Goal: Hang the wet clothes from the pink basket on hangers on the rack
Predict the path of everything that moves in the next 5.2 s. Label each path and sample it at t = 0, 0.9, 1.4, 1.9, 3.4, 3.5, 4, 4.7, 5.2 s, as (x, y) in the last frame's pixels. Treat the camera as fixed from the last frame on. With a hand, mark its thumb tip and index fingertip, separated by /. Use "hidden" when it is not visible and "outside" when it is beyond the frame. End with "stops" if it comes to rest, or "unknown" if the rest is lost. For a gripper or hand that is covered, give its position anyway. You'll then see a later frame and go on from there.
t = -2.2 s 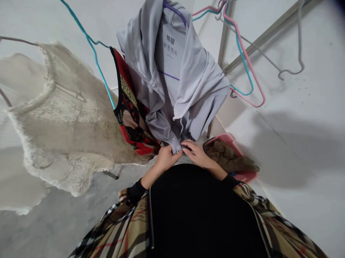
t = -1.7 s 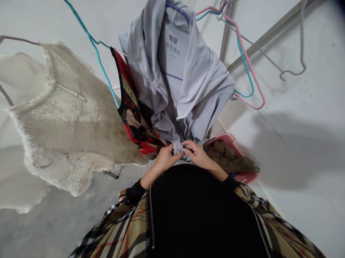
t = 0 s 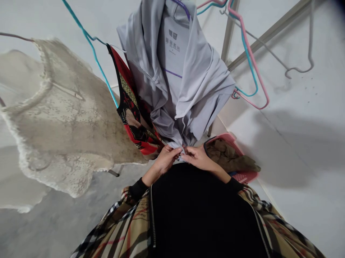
left hand: (182, 148)/(181, 150) (183, 152)/(178, 149) (183, 153)/(178, 150) (182, 154)/(179, 150) (178, 152)/(174, 151) (178, 152)/(174, 151) (178, 153)/(174, 153) (177, 156)/(176, 157) (178, 156)/(175, 160)
right hand: (181, 155)/(182, 158) (181, 158)/(183, 159) (181, 158)/(183, 160) (182, 159)/(183, 160) (179, 157)/(177, 154) (179, 157)/(176, 155) (176, 157)/(175, 157) (177, 157)/(177, 157) (177, 152)/(178, 154)

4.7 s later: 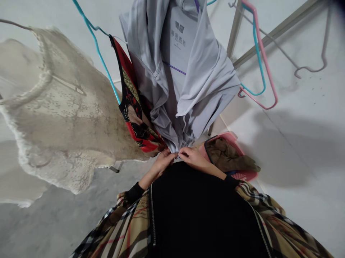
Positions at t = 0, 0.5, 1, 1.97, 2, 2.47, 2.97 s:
light grey zip hoodie: (178, 75) (178, 74) (178, 76) (181, 76) (182, 76) (183, 82) (178, 77)
left hand: (179, 154)/(177, 155) (180, 155)/(176, 158) (177, 158)/(176, 161) (174, 158)/(170, 163) (173, 158)/(170, 162) (169, 154)/(168, 154) (172, 143)/(171, 142)
right hand: (179, 155)/(179, 156) (179, 150)/(179, 152) (178, 153)/(178, 155) (178, 143)/(178, 146) (178, 142)/(178, 145) (175, 124)/(174, 127) (189, 135)/(185, 132)

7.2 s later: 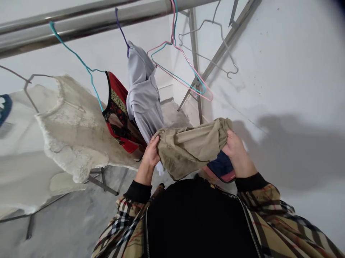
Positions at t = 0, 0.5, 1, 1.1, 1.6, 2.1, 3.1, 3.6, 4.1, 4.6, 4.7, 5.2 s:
khaki shirt: (190, 148) (198, 150) (185, 153) (181, 153) (189, 150) (193, 148) (204, 141) (180, 156) (174, 162) (190, 163) (195, 161) (191, 166)
left hand: (161, 136)/(161, 133) (154, 136)/(155, 133) (155, 132)/(159, 135) (160, 132)/(164, 135) (170, 138)/(172, 137) (175, 138)/(175, 136) (157, 153)/(157, 152) (153, 145)/(155, 150) (141, 149)/(148, 161) (167, 177)/(166, 179) (176, 188)/(177, 183) (185, 167)/(184, 160)
right hand: (221, 126)/(216, 128) (236, 126)/(226, 128) (202, 143)/(199, 136) (191, 148)/(187, 136) (201, 123)/(200, 127) (206, 119)/(206, 123) unknown

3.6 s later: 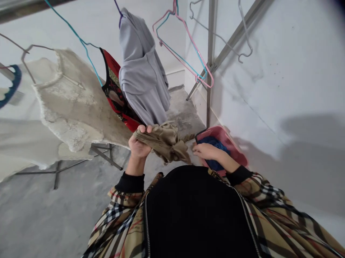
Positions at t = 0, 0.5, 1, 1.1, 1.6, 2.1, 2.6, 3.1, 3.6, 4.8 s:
khaki shirt: (167, 143) (162, 148) (178, 152) (185, 151) (179, 155) (174, 148) (163, 159) (165, 159) (168, 158) (169, 155)
pink hanger: (182, 46) (182, 46) (182, 46) (182, 46) (182, 46) (182, 46) (182, 46) (218, 17) (237, 21) (219, 17)
turquoise hanger: (181, 42) (181, 42) (181, 42) (181, 42) (181, 42) (181, 42) (181, 42) (221, 16) (225, 24) (225, 24)
left hand: (141, 129)/(143, 133) (127, 130)/(134, 143) (153, 160)/(152, 162) (162, 172)/(165, 168) (175, 154)/(176, 148) (153, 146)/(155, 143) (161, 147)/(164, 148) (159, 150)/(163, 150) (163, 151)/(167, 149) (164, 147)/(167, 146)
right hand: (194, 155)/(197, 157) (181, 140)/(180, 135) (193, 129)/(191, 129) (192, 130)/(190, 129) (176, 145)/(168, 143) (195, 130)/(187, 129) (192, 65)/(199, 38) (236, 39)/(232, 26) (264, 25)/(258, 29) (266, 19)/(264, 23)

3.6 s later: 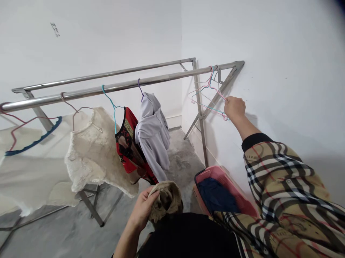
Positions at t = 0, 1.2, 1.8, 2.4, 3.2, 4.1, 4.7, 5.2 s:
khaki shirt: (166, 201) (167, 197) (160, 191) (160, 188) (172, 193) (165, 195) (165, 188) (171, 185)
pink hanger: (211, 99) (200, 99) (201, 155) (203, 188) (190, 182) (180, 188) (160, 176) (160, 174)
left hand: (161, 191)/(165, 190) (163, 188)/(166, 187) (152, 178)/(155, 178) (152, 175)/(154, 176) (170, 190)/(171, 180) (153, 190)/(159, 185) (137, 182)/(140, 176) (137, 184)/(142, 178)
right hand: (227, 102)/(225, 102) (226, 102)/(226, 102) (215, 173)/(214, 167) (210, 187)/(209, 193) (183, 180)/(191, 187) unknown

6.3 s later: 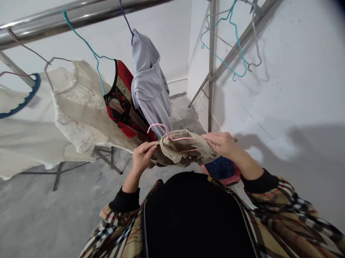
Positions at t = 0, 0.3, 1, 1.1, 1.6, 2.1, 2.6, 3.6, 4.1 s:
khaki shirt: (182, 149) (183, 150) (183, 150) (182, 150) (183, 152) (187, 149) (184, 131) (179, 93) (176, 95)
pink hanger: (171, 141) (170, 139) (174, 140) (175, 139) (186, 143) (175, 137) (175, 108) (174, 38) (172, 33)
left hand: (156, 145)/(158, 142) (161, 141)/(158, 140) (160, 145)/(156, 138) (156, 144)/(155, 138) (162, 149)/(163, 145) (150, 144)/(152, 142) (149, 147)/(148, 142) (162, 154)/(163, 151) (171, 158)/(171, 156)
right hand: (205, 139)/(198, 139) (204, 140)/(197, 139) (205, 141)/(200, 140) (206, 141)/(200, 140) (202, 140)/(196, 140) (230, 138)/(228, 141) unknown

